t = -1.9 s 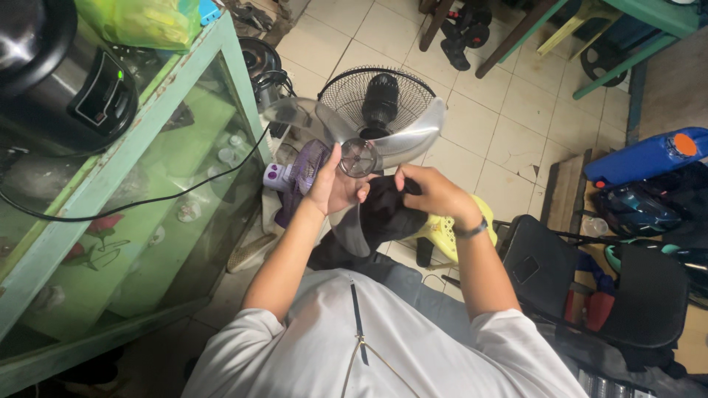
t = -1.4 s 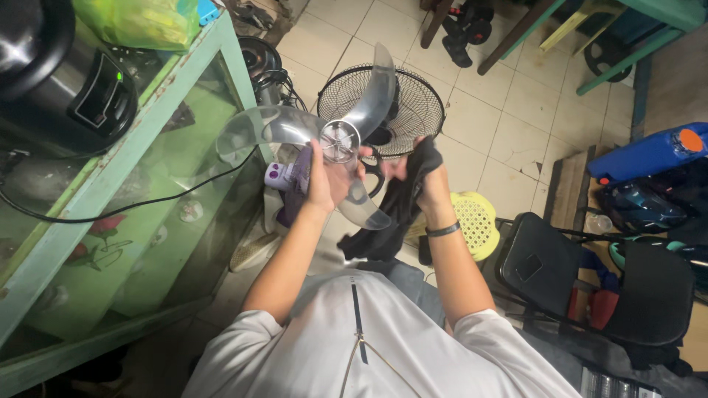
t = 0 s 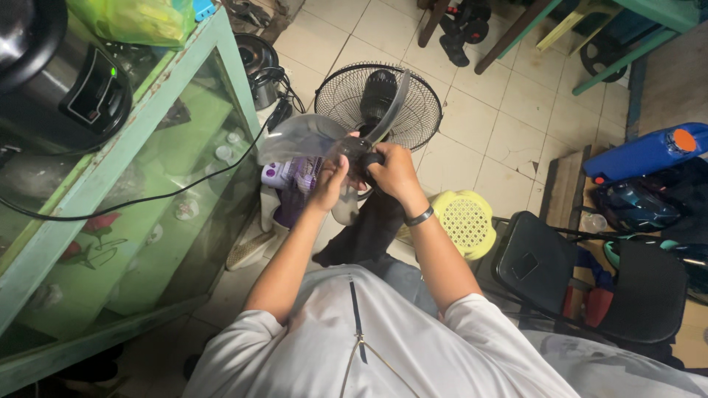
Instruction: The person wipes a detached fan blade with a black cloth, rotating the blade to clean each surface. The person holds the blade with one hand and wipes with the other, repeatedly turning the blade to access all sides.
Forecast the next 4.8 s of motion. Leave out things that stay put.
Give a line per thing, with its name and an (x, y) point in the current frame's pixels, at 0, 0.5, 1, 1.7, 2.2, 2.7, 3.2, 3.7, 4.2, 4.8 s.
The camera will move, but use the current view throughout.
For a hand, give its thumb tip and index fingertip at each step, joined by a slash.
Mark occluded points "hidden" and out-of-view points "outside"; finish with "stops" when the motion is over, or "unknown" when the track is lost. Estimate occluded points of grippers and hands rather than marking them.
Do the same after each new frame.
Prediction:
black cloth: (371, 219) (364, 212) (379, 222) (368, 207) (374, 201) (373, 207) (378, 208) (365, 222) (359, 217) (356, 222)
left hand: (344, 155)/(356, 136) (346, 162)/(360, 148) (371, 175)/(367, 167) (321, 148)/(361, 158) (326, 140)/(367, 156) (335, 144)/(364, 146) (333, 142)/(359, 144) (322, 142)/(344, 131) (347, 156)/(351, 134) (349, 157)/(343, 139)
right hand: (373, 164)/(372, 156) (382, 169)/(379, 160) (377, 169)/(387, 167) (367, 176)/(378, 171) (379, 171)/(381, 165) (388, 184)/(377, 167) (380, 171)/(377, 165) (361, 176)/(367, 159) (365, 175)/(364, 159) (361, 184)/(361, 163)

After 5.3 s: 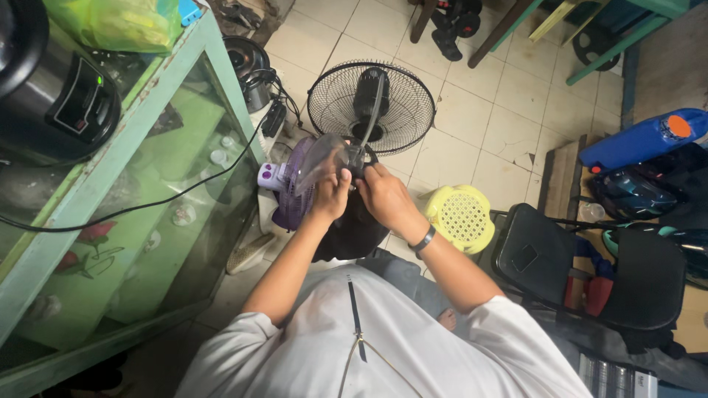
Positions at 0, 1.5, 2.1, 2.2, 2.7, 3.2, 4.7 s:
left hand: (347, 172)/(346, 144) (332, 170)/(349, 140) (341, 170)/(347, 142) (339, 167)/(348, 144) (339, 165)/(350, 152) (337, 164)/(346, 155) (356, 170)/(354, 161)
right hand: (358, 184)/(366, 179) (362, 180)/(367, 183) (353, 177)/(358, 182) (352, 179)/(357, 183) (348, 180)/(351, 186) (351, 177)/(350, 186) (366, 169)/(357, 177)

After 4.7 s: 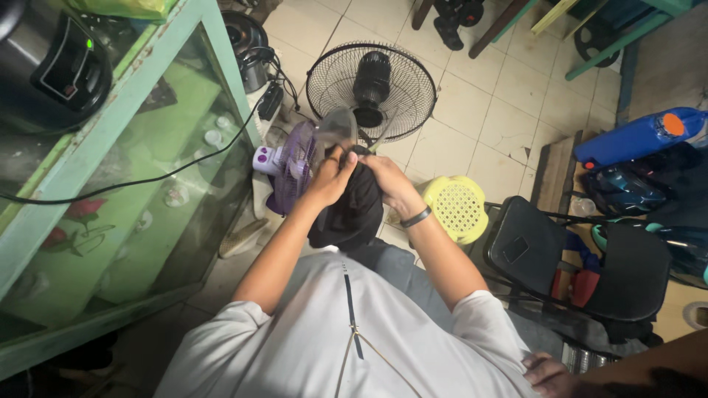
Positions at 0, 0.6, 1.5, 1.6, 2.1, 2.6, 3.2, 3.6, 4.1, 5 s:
left hand: (353, 154)/(351, 146) (354, 160)/(347, 152) (326, 143)/(345, 142) (325, 142)/(346, 141) (340, 150)/(352, 145) (345, 148)/(356, 151) (342, 149)/(345, 144) (348, 154)/(343, 149) (350, 148)/(341, 145) (312, 128)/(341, 127)
right hand: (363, 155)/(353, 163) (357, 162)/(352, 166) (371, 160)/(363, 167) (370, 158)/(365, 167) (355, 161)/(362, 156) (360, 162)/(367, 150) (356, 153)/(362, 144) (355, 159)/(363, 150) (354, 152)/(360, 145) (369, 146)/(377, 139)

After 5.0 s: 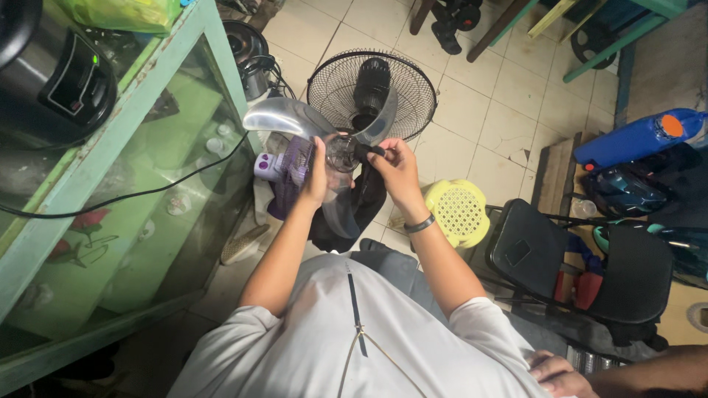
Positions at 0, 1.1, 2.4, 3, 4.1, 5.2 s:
left hand: (317, 138)/(345, 137) (344, 155)/(346, 150) (340, 152)/(344, 135) (362, 173)/(345, 144) (356, 164)/(351, 161) (305, 136)/(338, 134)
right hand: (373, 155)/(380, 149) (359, 159)/(366, 151) (355, 161)/(360, 143) (360, 163)/(364, 159) (360, 167)/(363, 159) (388, 164)/(377, 156)

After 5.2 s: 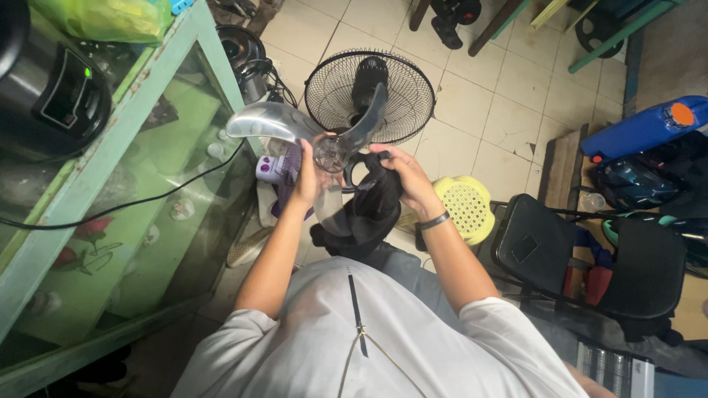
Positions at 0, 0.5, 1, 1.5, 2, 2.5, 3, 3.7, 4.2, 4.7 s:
clear plastic fan blade: (330, 154) (342, 158) (346, 167) (341, 166) (335, 178) (337, 170) (331, 153) (345, 158) (337, 152) (352, 129)
black cloth: (368, 208) (366, 221) (364, 216) (346, 220) (361, 228) (353, 227) (360, 213) (377, 224) (369, 209) (384, 210)
left hand: (302, 140)/(334, 137) (314, 145)/(346, 140) (318, 155)/(353, 153) (329, 159)/(349, 154) (324, 164)/(344, 161) (319, 161)/(347, 157) (276, 146)/(340, 141) (319, 139)/(359, 152) (315, 134)/(354, 140) (328, 106)/(363, 109)
right hand: (386, 165)/(374, 157) (358, 172)/(360, 159) (368, 162)/(370, 149) (349, 178)/(351, 169) (351, 171)/(354, 163) (353, 189)/(343, 173) (377, 171)/(376, 143) (374, 174)/(365, 146) (380, 163)/(385, 135) (389, 126)/(379, 97)

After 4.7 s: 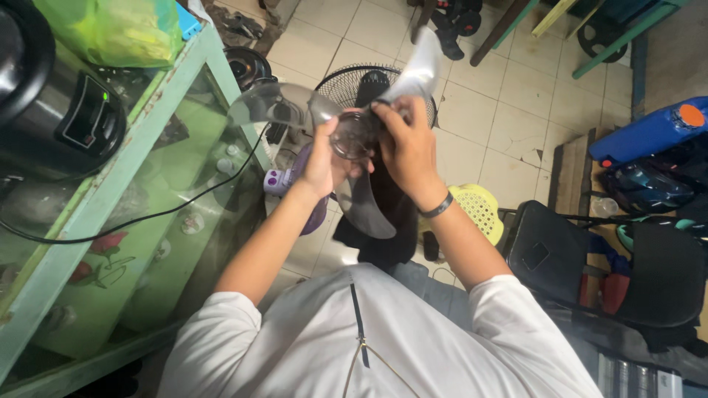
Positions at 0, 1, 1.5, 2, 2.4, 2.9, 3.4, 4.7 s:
clear plastic fan blade: (353, 135) (340, 152) (331, 144) (333, 151) (334, 154) (340, 146) (336, 149) (327, 107)
black cloth: (386, 212) (382, 221) (356, 197) (392, 192) (399, 192) (386, 202) (373, 200) (374, 164)
left hand: (328, 113)/(363, 114) (319, 135)/(347, 136) (314, 124)/(341, 124) (317, 135)/(340, 131) (318, 134)/(341, 131) (328, 136)/(343, 126) (338, 152)/(345, 133) (299, 92)/(334, 82)
right hand: (389, 130)/(377, 103) (374, 144)/(367, 124) (382, 132)/(369, 111) (401, 105)/(394, 84) (404, 100)/(401, 78) (385, 127)/(377, 102) (401, 123)/(390, 99) (398, 83)/(393, 64)

